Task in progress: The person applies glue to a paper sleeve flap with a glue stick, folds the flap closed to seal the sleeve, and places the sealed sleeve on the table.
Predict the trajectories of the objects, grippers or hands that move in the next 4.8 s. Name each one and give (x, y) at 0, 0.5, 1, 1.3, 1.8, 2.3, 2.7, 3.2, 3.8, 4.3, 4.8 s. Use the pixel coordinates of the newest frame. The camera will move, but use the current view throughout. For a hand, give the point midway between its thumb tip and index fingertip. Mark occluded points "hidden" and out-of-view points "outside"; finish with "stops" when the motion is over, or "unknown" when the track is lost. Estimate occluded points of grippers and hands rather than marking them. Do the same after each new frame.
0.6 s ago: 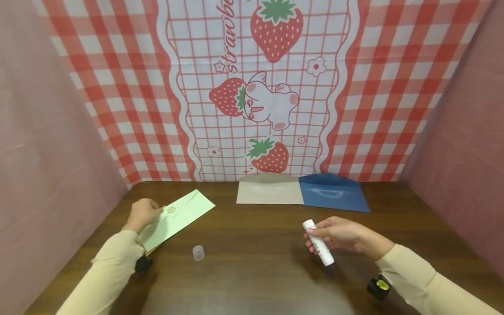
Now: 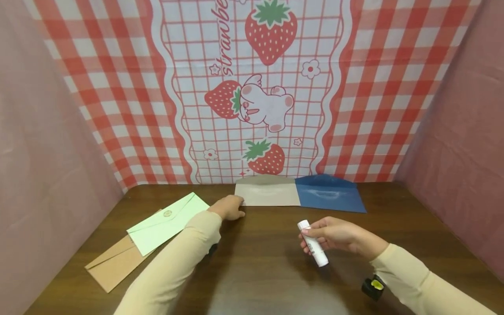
light gray envelope: (267, 193) (265, 198) (269, 216) (270, 228) (276, 251) (277, 256) stops
white glue stick: (313, 243) (317, 243) (317, 244) (317, 243) (314, 244) (311, 244) (308, 243) (304, 241) (272, 232) (255, 233) (256, 233)
left hand: (248, 207) (249, 219) (249, 241) (247, 255) (245, 281) (246, 248) (243, 231) (248, 234) stops
right hand: (305, 237) (308, 236) (308, 237) (308, 238) (305, 237) (303, 237) (301, 237) (296, 234) (272, 227) (258, 230) (259, 230)

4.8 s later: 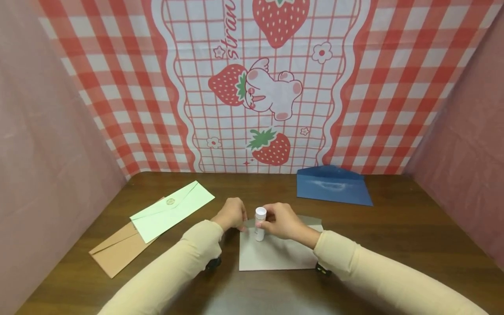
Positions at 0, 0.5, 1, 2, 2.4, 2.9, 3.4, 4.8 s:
white glue stick: (260, 224) (273, 225) (295, 225) (318, 224) (308, 225) (284, 227) (256, 226) (291, 225)
right hand: (262, 221) (276, 222) (297, 221) (318, 221) (310, 224) (284, 225) (258, 223) (292, 223)

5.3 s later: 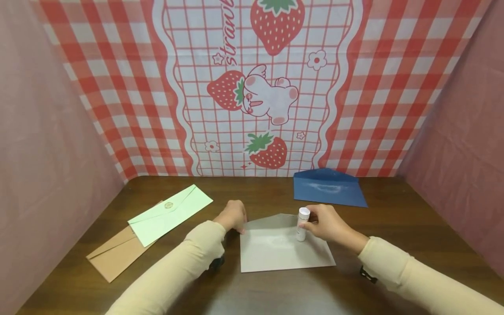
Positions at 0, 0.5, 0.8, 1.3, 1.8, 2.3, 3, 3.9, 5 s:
white glue stick: (302, 224) (311, 224) (308, 224) (297, 228) (288, 228) (275, 230) (281, 209) (292, 206) (281, 230)
left hand: (249, 230) (248, 229) (248, 229) (249, 229) (248, 229) (249, 229) (242, 222) (276, 231) (266, 235)
right hand: (304, 222) (312, 221) (308, 221) (299, 224) (290, 226) (277, 227) (285, 202) (290, 198) (277, 223)

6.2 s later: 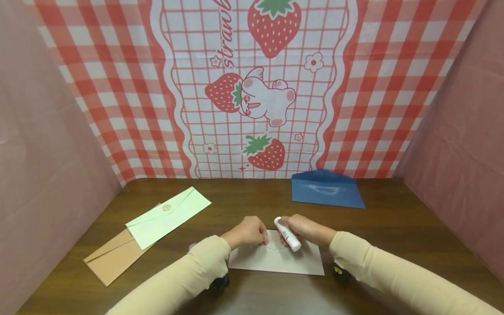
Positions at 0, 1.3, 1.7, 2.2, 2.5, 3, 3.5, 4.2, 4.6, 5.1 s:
light gray envelope: (276, 252) (276, 251) (276, 253) (277, 253) (277, 254) (276, 252) (273, 248) (258, 222) (214, 198) (195, 200)
white glue stick: (288, 234) (297, 229) (284, 232) (286, 231) (289, 231) (313, 225) (326, 223) (326, 226) (326, 226) (320, 234)
left hand: (271, 240) (259, 234) (258, 237) (276, 242) (276, 246) (259, 245) (248, 245) (234, 214) (195, 198) (180, 201)
right hand: (283, 227) (291, 223) (279, 227) (279, 227) (284, 226) (305, 217) (317, 214) (318, 216) (317, 216) (312, 223)

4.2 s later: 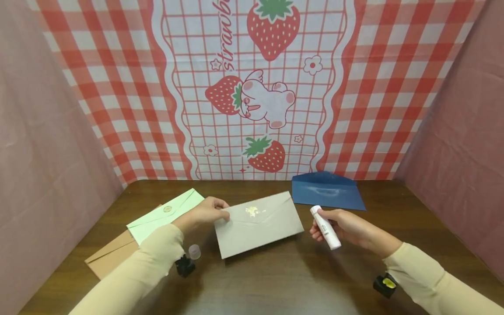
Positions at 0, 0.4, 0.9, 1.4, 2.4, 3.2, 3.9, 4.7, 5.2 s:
light gray envelope: (257, 223) (214, 199) (195, 201) (195, 204) stops
blue envelope: (327, 192) (327, 192) (327, 192) (327, 192) (326, 193) (297, 207) (277, 240) (281, 252) (280, 252)
white glue stick: (326, 227) (326, 227) (319, 236) (320, 238) (326, 243) (327, 244) (313, 238) (282, 228) (262, 229)
left hand: (234, 216) (195, 199) (180, 203) (178, 205) (307, 203) (283, 234) (259, 274) (244, 231) (249, 232)
right hand: (318, 218) (316, 217) (312, 225) (312, 227) (319, 230) (320, 231) (309, 228) (283, 221) (264, 225)

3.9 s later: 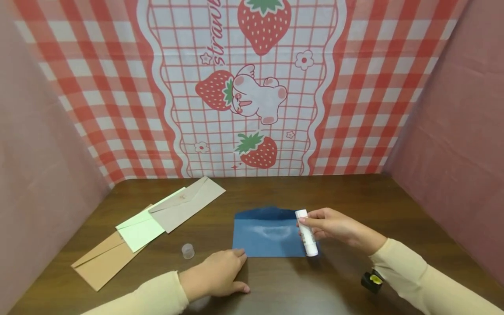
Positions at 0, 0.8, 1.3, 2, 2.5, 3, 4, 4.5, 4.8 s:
blue envelope: (272, 236) (276, 248) stops
white glue stick: (307, 233) (276, 224) (257, 225) (259, 227) (279, 226) (296, 226) (254, 226) (265, 226) (278, 227)
left hand: (254, 270) (238, 228) (243, 229) stops
right hand: (303, 222) (277, 217) (258, 221) (259, 222) (278, 221) (297, 221) (256, 222) (267, 221) (280, 223)

